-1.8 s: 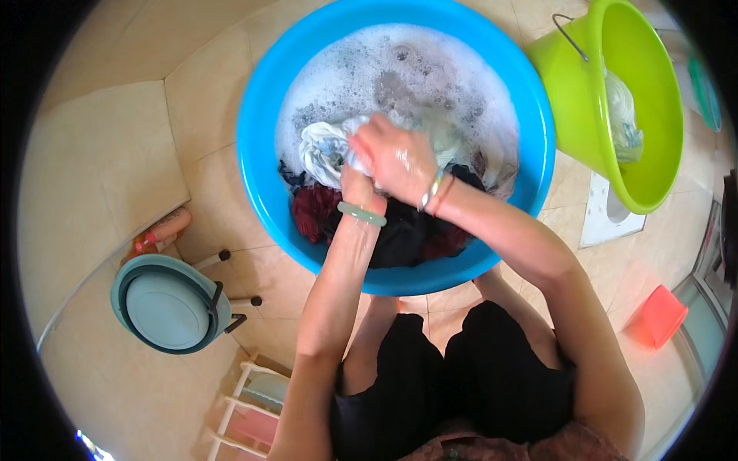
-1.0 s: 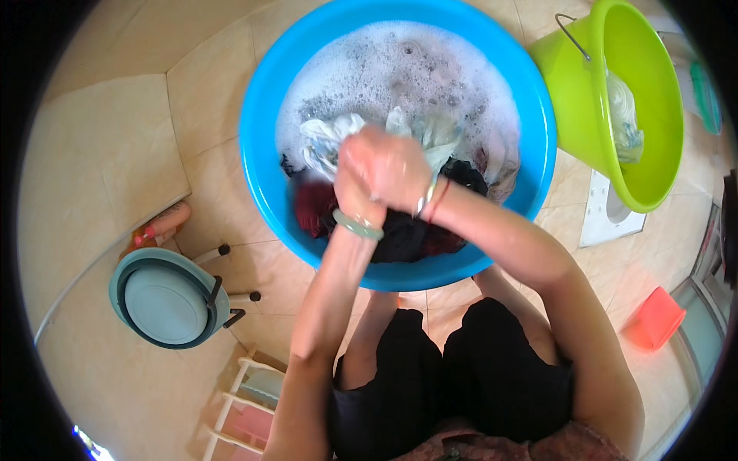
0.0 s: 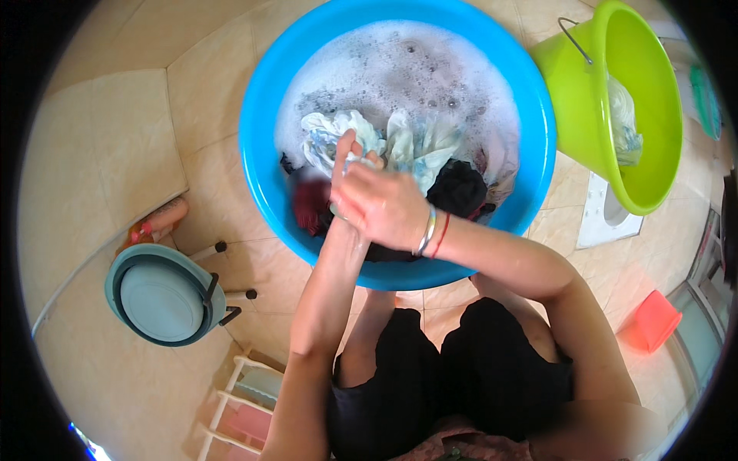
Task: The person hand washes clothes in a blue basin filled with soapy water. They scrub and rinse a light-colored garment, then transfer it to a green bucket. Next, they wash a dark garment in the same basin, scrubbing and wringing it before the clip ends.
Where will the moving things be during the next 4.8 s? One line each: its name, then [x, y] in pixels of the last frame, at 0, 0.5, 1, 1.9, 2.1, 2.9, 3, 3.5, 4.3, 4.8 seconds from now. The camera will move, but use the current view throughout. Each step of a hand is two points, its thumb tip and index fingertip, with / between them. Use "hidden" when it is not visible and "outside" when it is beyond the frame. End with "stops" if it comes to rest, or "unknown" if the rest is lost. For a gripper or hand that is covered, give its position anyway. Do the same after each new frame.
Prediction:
white garment with blue pattern: [378, 144] [380, 150] [379, 150] [362, 157] [353, 193] [382, 132] [381, 132] [365, 138] [381, 134] [367, 127]
left hand: [350, 145]/[362, 140] [346, 139]/[355, 149] [341, 142]/[355, 152] [361, 206]/[355, 183] [335, 222]/[329, 218] [382, 124]/[376, 92] [378, 112]/[374, 91] [340, 105]/[354, 80] [352, 104]/[362, 103] [354, 95]/[362, 88]
right hand: [340, 196]/[348, 190] [335, 220]/[342, 213] [331, 219]/[340, 214] [362, 262]/[340, 184] [373, 202]/[356, 158] [418, 114]/[405, 98] [421, 107]/[407, 93] [331, 217]/[317, 200] [412, 79]/[416, 88] [384, 123]/[379, 119]

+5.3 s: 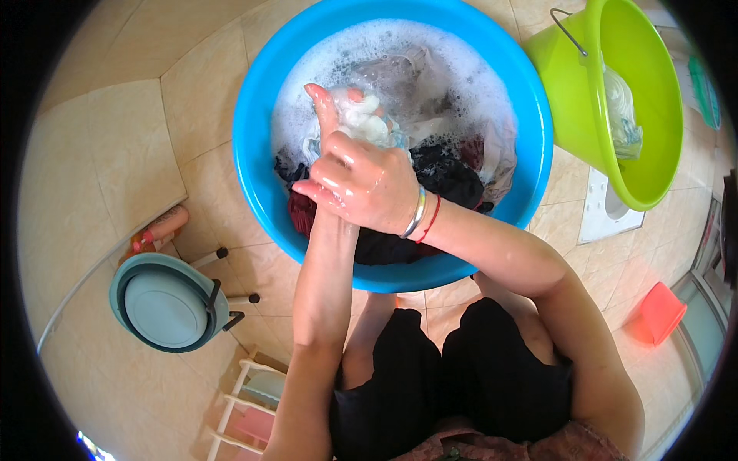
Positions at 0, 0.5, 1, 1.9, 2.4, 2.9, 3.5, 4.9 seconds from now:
white garment with blue pattern: [363, 124] [356, 124] [372, 144] [379, 124] [366, 128] [378, 141] [357, 130] [369, 119]
left hand: [316, 95]/[355, 93] [341, 112]/[354, 130] [351, 111]/[363, 123] [370, 102]/[352, 98] [351, 101]/[369, 92] [367, 108]/[378, 114] [341, 100]/[345, 92] [348, 106]/[341, 97]
right hand: [310, 190]/[331, 180] [342, 143]/[362, 146] [382, 97]/[393, 109] [419, 100]/[420, 86] [320, 201]/[329, 188] [387, 100]/[395, 104] [372, 129]/[370, 126] [359, 158]/[356, 151]

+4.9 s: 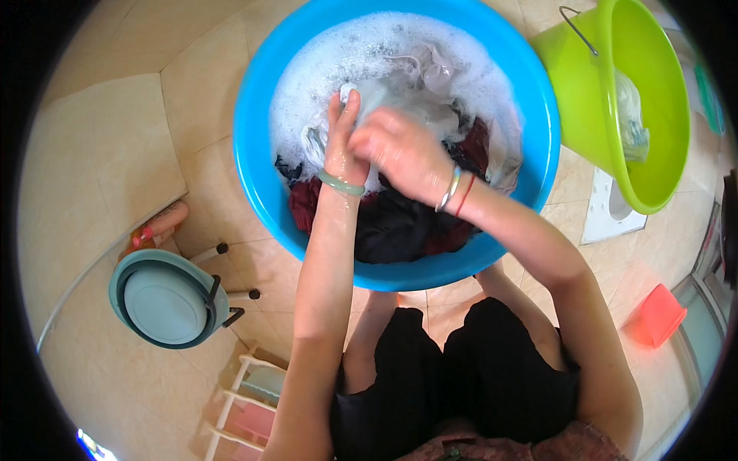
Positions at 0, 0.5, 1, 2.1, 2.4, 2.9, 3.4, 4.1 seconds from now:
white garment with blue pattern: [375, 113] [373, 132] [358, 133] [361, 132] [353, 130] [361, 141] [363, 138] [368, 118]
left hand: [353, 99]/[346, 90] [364, 116]/[387, 109] [368, 130]/[388, 127] [371, 117]/[392, 113] [367, 128]/[386, 124] [362, 125]/[381, 121] [365, 124]/[385, 119] [399, 101]/[369, 71]
right hand: [363, 153]/[361, 145] [385, 99]/[394, 102] [374, 117]/[385, 124] [364, 109]/[380, 112] [362, 146]/[374, 143] [367, 110]/[380, 114] [370, 105]/[383, 110] [416, 102]/[415, 81]

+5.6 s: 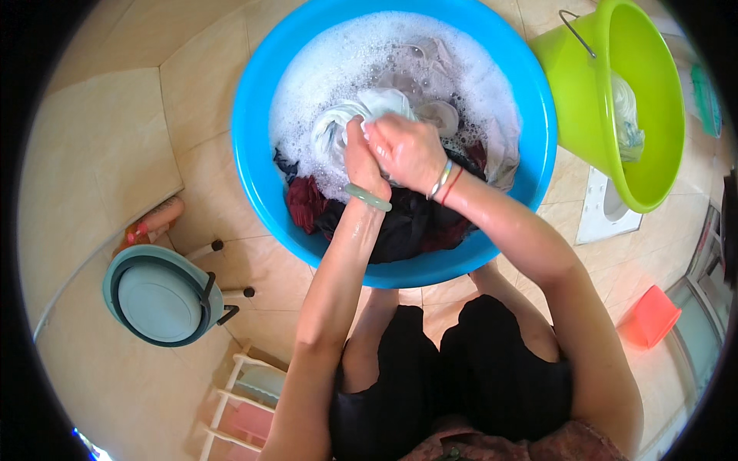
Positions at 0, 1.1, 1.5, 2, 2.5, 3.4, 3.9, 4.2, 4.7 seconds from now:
white garment with blue pattern: [363, 118] [367, 111] [356, 118] [373, 129] [381, 136] [403, 125] [419, 94] [389, 111] [394, 140]
left hand: [359, 114]/[381, 116] [332, 117]/[363, 98] [367, 114]/[383, 112] [364, 116]/[382, 114] [367, 116]/[388, 109] [392, 164]/[407, 101] [399, 129]/[388, 96] [399, 108]/[388, 93] [358, 94]/[386, 92]
right hand: [375, 130]/[387, 137] [335, 144]/[353, 144] [367, 127]/[383, 133] [384, 96]/[396, 104] [410, 76]/[421, 88] [432, 134]/[422, 88] [478, 95]/[484, 63] [414, 103]/[413, 91] [354, 216]/[351, 209]

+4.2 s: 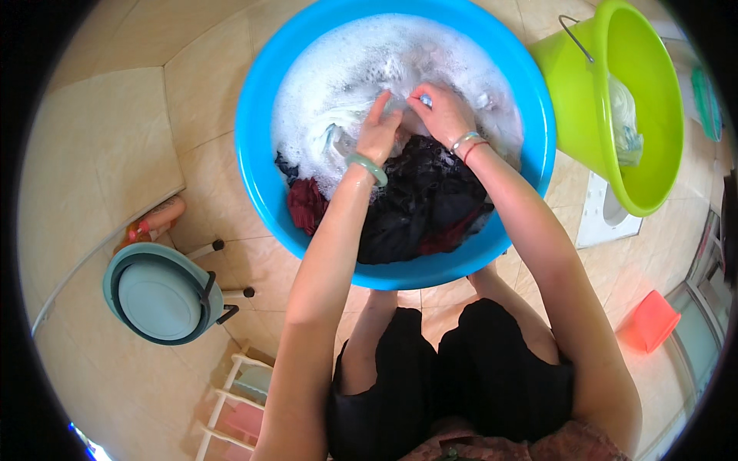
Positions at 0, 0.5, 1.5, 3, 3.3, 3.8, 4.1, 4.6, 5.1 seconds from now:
white garment with blue pattern: [390, 115] [393, 144] [370, 131] [383, 128] [404, 131] [379, 113] [379, 108] [387, 142] [380, 144]
left hand: [400, 112]/[389, 97] [359, 98]/[387, 97] [358, 126]/[379, 114] [390, 111]/[407, 123] [485, 184]/[483, 162] [354, 120]/[339, 107] [349, 120]/[342, 107] [335, 115]/[355, 101] [328, 111]/[358, 100]
right hand: [414, 108]/[414, 96] [353, 217]/[350, 210] [368, 133]/[381, 137] [418, 87]/[419, 105] [420, 156]/[437, 142] [404, 105]/[390, 85] [398, 104]/[387, 81] [347, 233]/[347, 221] [327, 233]/[315, 204]

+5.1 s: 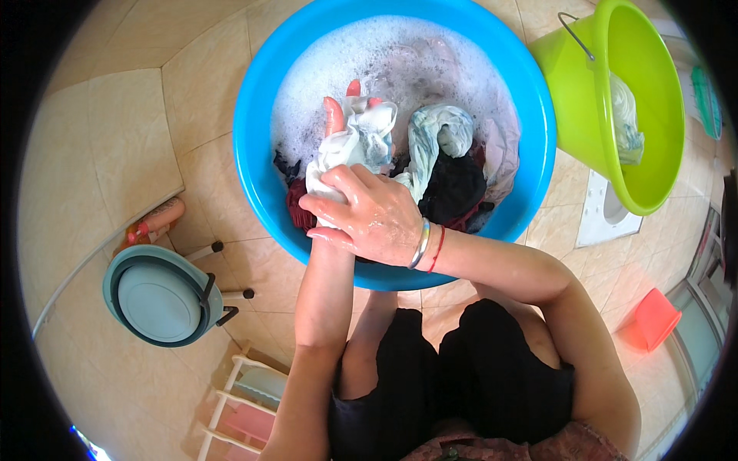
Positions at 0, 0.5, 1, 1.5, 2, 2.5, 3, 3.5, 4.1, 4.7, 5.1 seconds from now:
white garment with blue pattern: [378, 144] [389, 138] [371, 100] [374, 118] [392, 126] [403, 126] [388, 106] [380, 116] [380, 116] [398, 123] [397, 132]
left hand: [325, 111]/[355, 99] [321, 114]/[343, 120] [350, 108]/[341, 95] [342, 99]/[350, 100] [317, 85]/[361, 85] [331, 106]/[349, 106] [324, 97]/[337, 87] [361, 107]/[343, 102] [327, 93]/[358, 84] [342, 94]/[364, 110] [355, 103]/[367, 106]
right hand: [325, 235]/[313, 206] [329, 181]/[341, 171] [388, 105]/[396, 82] [381, 113]/[370, 101] [311, 195]/[321, 174] [328, 155]/[346, 152] [399, 78]/[411, 71] [408, 99]/[396, 85] [358, 174]/[350, 171] [322, 172]/[345, 169] [386, 97]/[395, 97]

